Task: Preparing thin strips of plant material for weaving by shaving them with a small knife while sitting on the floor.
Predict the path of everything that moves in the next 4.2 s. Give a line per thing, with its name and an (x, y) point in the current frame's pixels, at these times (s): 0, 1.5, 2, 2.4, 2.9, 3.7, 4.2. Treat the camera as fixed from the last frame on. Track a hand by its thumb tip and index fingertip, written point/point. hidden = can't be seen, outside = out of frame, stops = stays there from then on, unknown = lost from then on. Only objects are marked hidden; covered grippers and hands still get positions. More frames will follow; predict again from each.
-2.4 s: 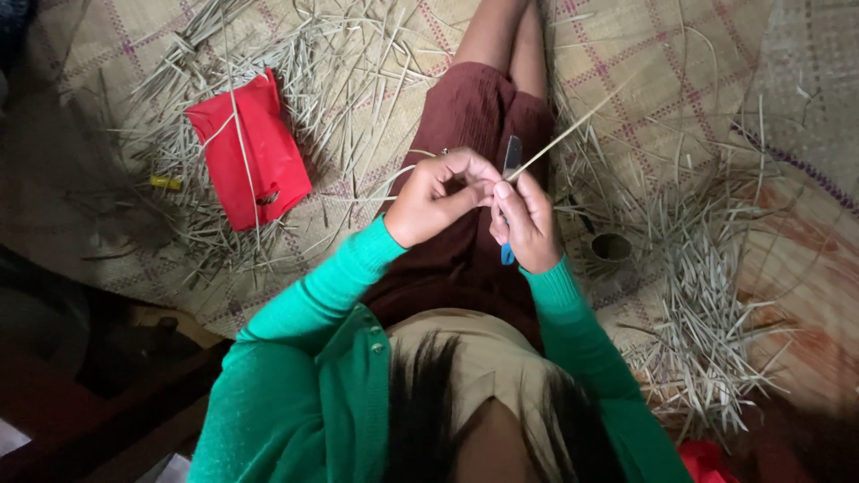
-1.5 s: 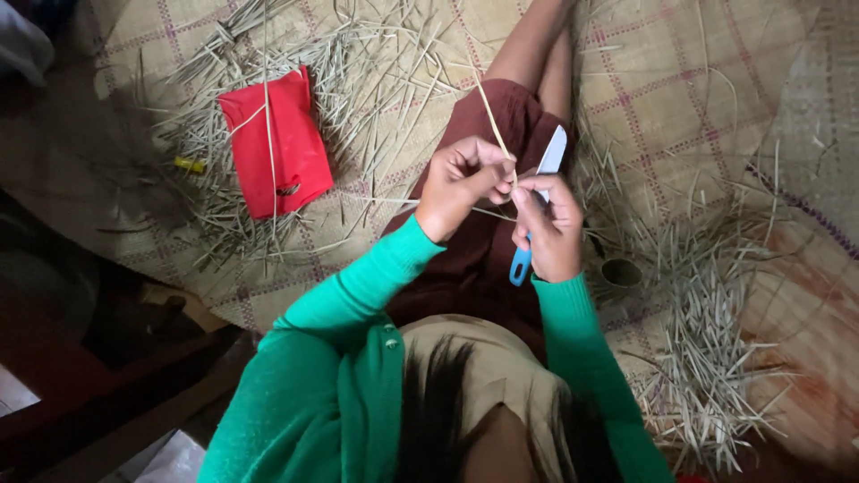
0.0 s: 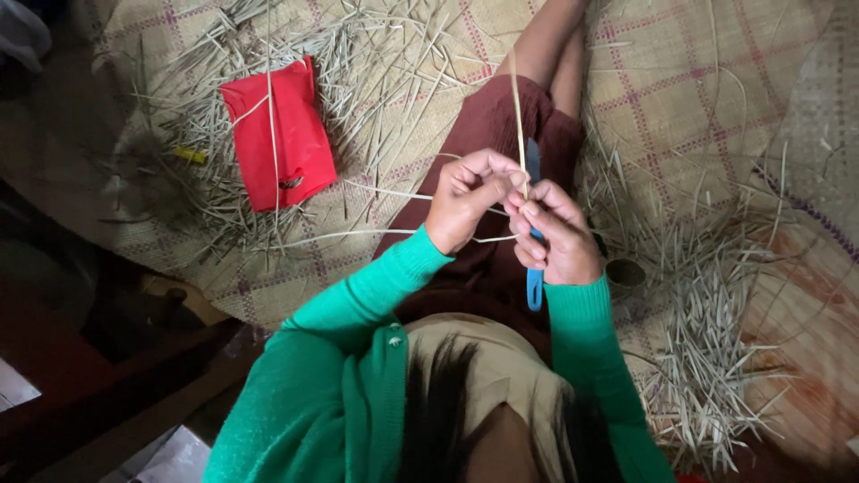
small knife with blue handle: (534, 224) (536, 230) (535, 225) (529, 232) (569, 199) (560, 216) (627, 186)
long pale plant strips: (525, 190) (524, 196) (513, 191) (507, 188) (536, 194) (542, 201) (581, 216)
left hand: (514, 181)/(521, 172) (519, 174)/(521, 167) (507, 154)/(507, 149) (484, 126)/(488, 122) (525, 183)/(530, 174) (528, 189)/(535, 187) (550, 225)/(556, 225)
right hand: (530, 205)/(525, 201) (535, 212)/(530, 211) (527, 213)/(526, 212) (524, 216)/(521, 212) (540, 192)/(542, 190) (544, 203)/(540, 204) (631, 164)/(627, 161)

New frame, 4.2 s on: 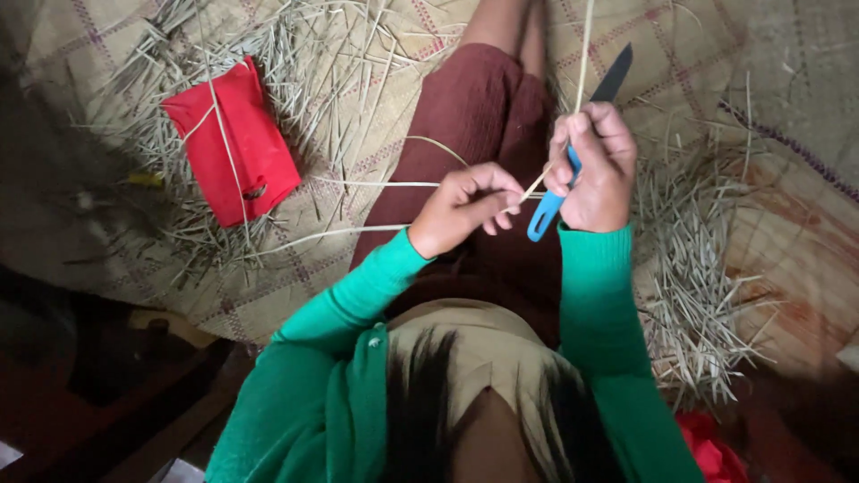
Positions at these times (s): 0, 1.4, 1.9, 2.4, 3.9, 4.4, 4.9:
small knife with blue handle: (580, 145) (548, 260) hidden hidden (490, 248) stops
long pale plant strips: (537, 184) (410, 232) (454, 177) (445, 188) (546, 85) (472, 69) (469, 69)
left hand: (511, 197)/(518, 196) (501, 210)/(490, 221) (373, 89)/(377, 78) (571, 215)/(581, 174) (446, 148)/(458, 133) (448, 134)/(462, 146) (469, 65)/(485, 63)
right hand: (583, 119)/(579, 117) (561, 211)/(559, 244) (508, 239)/(511, 240) (546, 203)/(544, 197) (612, 32)/(578, 25) outside (511, 127)/(472, 150)

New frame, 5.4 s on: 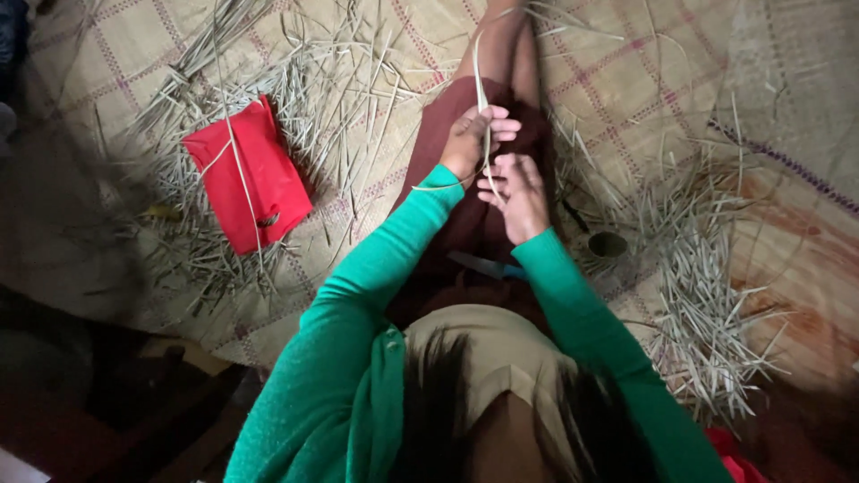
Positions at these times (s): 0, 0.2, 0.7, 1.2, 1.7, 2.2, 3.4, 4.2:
long pale plant strips: (485, 121) (491, 119) (499, 148) (497, 146) (515, 158) (485, 154) (457, 87) (459, 103)
left hand: (486, 111)/(502, 111) (494, 122)/(510, 122) (497, 158)/(513, 159) (501, 159)/(512, 157) (490, 178)/(498, 177) (495, 212)/(498, 202) outside (381, 5)/outside
right hand: (509, 156)/(499, 161) (490, 168)/(489, 174) (503, 174)/(500, 174) (509, 170)/(504, 172) (511, 181)/(506, 185) (490, 188)/(497, 195) (540, 234)/(532, 224) (595, 278)/(597, 269)

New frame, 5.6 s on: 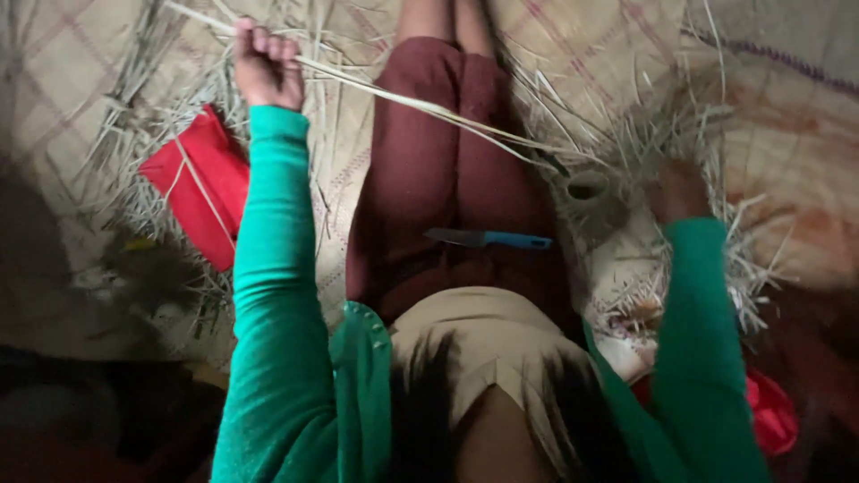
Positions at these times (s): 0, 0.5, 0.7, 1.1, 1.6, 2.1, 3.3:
small knife with blue handle: (487, 239) (487, 239) (487, 239) (487, 239) (487, 239) (487, 239) (524, 176)
long pale plant strips: (396, 99) (352, 101) (346, 115) (373, 114) (478, 87) (443, 106) (466, 109)
left hand: (237, 24)/(245, 27) (219, 46)/(224, 55) (210, 77)/(210, 89) (159, 82)/(157, 89) (488, 127)/(494, 123) (468, 118)/(470, 114) (496, 115)/(504, 106)
right hand: (652, 187)/(665, 175) (403, 124)/(405, 95) (431, 120)/(428, 123) (559, 132)/(551, 140) (511, 115)/(500, 125) (521, 119)/(518, 111) (548, 121)/(526, 151)

